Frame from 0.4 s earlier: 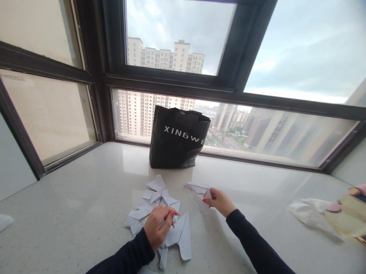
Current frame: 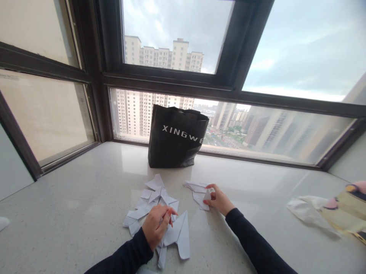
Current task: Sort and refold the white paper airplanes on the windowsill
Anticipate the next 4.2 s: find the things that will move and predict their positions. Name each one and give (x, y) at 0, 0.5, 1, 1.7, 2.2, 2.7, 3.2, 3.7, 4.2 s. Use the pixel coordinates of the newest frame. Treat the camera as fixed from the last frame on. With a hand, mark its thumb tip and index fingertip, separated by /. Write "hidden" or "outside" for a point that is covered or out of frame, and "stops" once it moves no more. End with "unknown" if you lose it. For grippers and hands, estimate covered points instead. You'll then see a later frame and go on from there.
white folded paper boat: (167, 198) (167, 198) (167, 198) (164, 199) (172, 196) (182, 202) (202, 199) stops
left hand: (172, 212)/(176, 219) (172, 212)/(176, 220) (174, 218)/(178, 225) (174, 222)/(178, 229) (170, 212)/(171, 207) (172, 214)/(174, 211) (172, 213)/(175, 208) (171, 212)/(175, 207) (167, 209)/(172, 205)
right hand: (206, 203)/(206, 191) (207, 202)/(205, 190) (207, 195)/(207, 185) (161, 196)/(165, 192) (175, 205)/(178, 206) (184, 206)/(185, 207) (204, 204)/(209, 202) (206, 207)/(208, 198) (208, 189)/(209, 186)

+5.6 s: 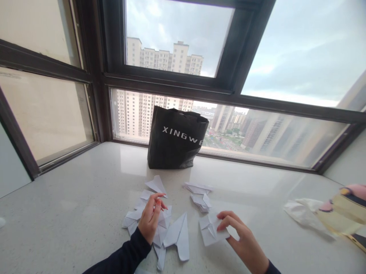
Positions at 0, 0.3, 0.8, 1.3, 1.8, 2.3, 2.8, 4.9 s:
square folded white paper: (213, 228) (210, 235) (204, 234) (205, 230) stops
square folded white paper: (164, 219) (164, 219) (164, 219) (164, 219) (164, 219) (166, 219) (211, 225) (206, 227)
left hand: (159, 202)/(163, 197) (158, 202)/(163, 198) (156, 204)/(163, 201) (157, 205)/(163, 201) (156, 205)/(163, 201) (154, 207)/(163, 203) (160, 206)/(167, 204) (161, 207)/(167, 205)
right hand: (224, 235)/(220, 235) (228, 247)/(214, 240) (226, 245)/(211, 236) (227, 244)/(208, 230) (180, 225)/(175, 212) (171, 221)/(175, 220) (226, 235)/(223, 238) unknown

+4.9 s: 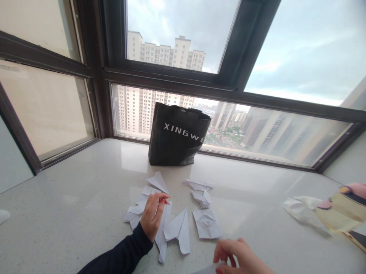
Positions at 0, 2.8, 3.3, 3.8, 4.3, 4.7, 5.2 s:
wide white paper airplane: (180, 230) hidden hidden (227, 257) (226, 257) (219, 257) (219, 257)
left hand: (163, 202)/(169, 201) outside/(216, 271) outside/(210, 271) (208, 273)/(211, 272) outside/(207, 270) outside/(213, 272) outside/(211, 272)

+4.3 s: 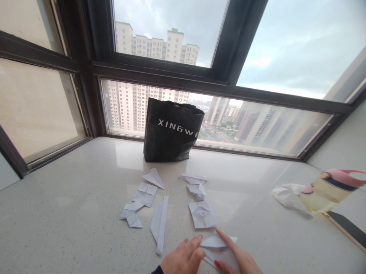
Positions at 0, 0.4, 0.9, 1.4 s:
long narrow white paper airplane: (160, 223) (160, 223) (160, 223) (151, 218)
left hand: (197, 261)/(203, 257) (202, 265)/(208, 258) (206, 267)/(207, 258) (206, 264)/(207, 257)
right hand: (220, 261)/(212, 233) (216, 264)/(208, 236) (198, 233)/(188, 222) (163, 214)/(164, 218)

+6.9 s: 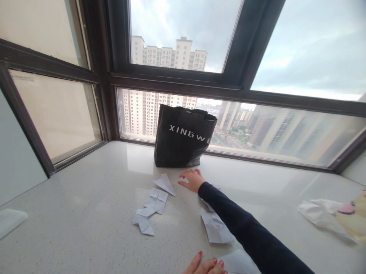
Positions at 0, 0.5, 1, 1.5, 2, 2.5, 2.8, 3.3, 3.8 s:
triangular white paper airplane: (164, 183) (164, 183) (161, 193) (226, 208) (239, 235) outside outside outside outside
right hand: (181, 180)/(180, 178) (167, 182)/(167, 180) (165, 184)/(166, 182) (222, 199)/(220, 187) (245, 233)/(243, 204) (241, 258)/(243, 257) (235, 262)/(242, 258) (239, 265)/(253, 264) outside/(218, 258)

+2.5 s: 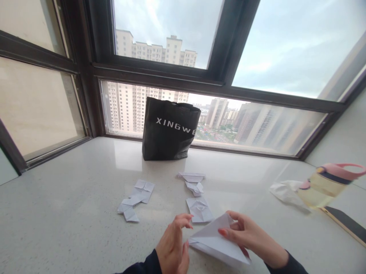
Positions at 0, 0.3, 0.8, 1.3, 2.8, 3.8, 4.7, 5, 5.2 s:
triangular white paper airplane: (218, 238) (218, 246) (219, 249) (216, 246) stops
square folded white paper: (143, 191) (143, 191) (143, 191) (143, 191) (143, 191) (203, 199) (199, 209) stops
left hand: (182, 248)/(192, 233) (193, 249)/(205, 244) (200, 264)/(209, 254) (200, 267)/(209, 254) (206, 262)/(207, 253) (205, 256)/(206, 249) (200, 269)/(206, 248) (194, 248)/(200, 221) (198, 248)/(198, 216)
right hand: (218, 231)/(221, 231) (214, 236)/(221, 233) (219, 239)/(230, 237) outside/(199, 235) (200, 240)/(189, 223) (208, 186)/(205, 183) (204, 202)/(202, 189) stops

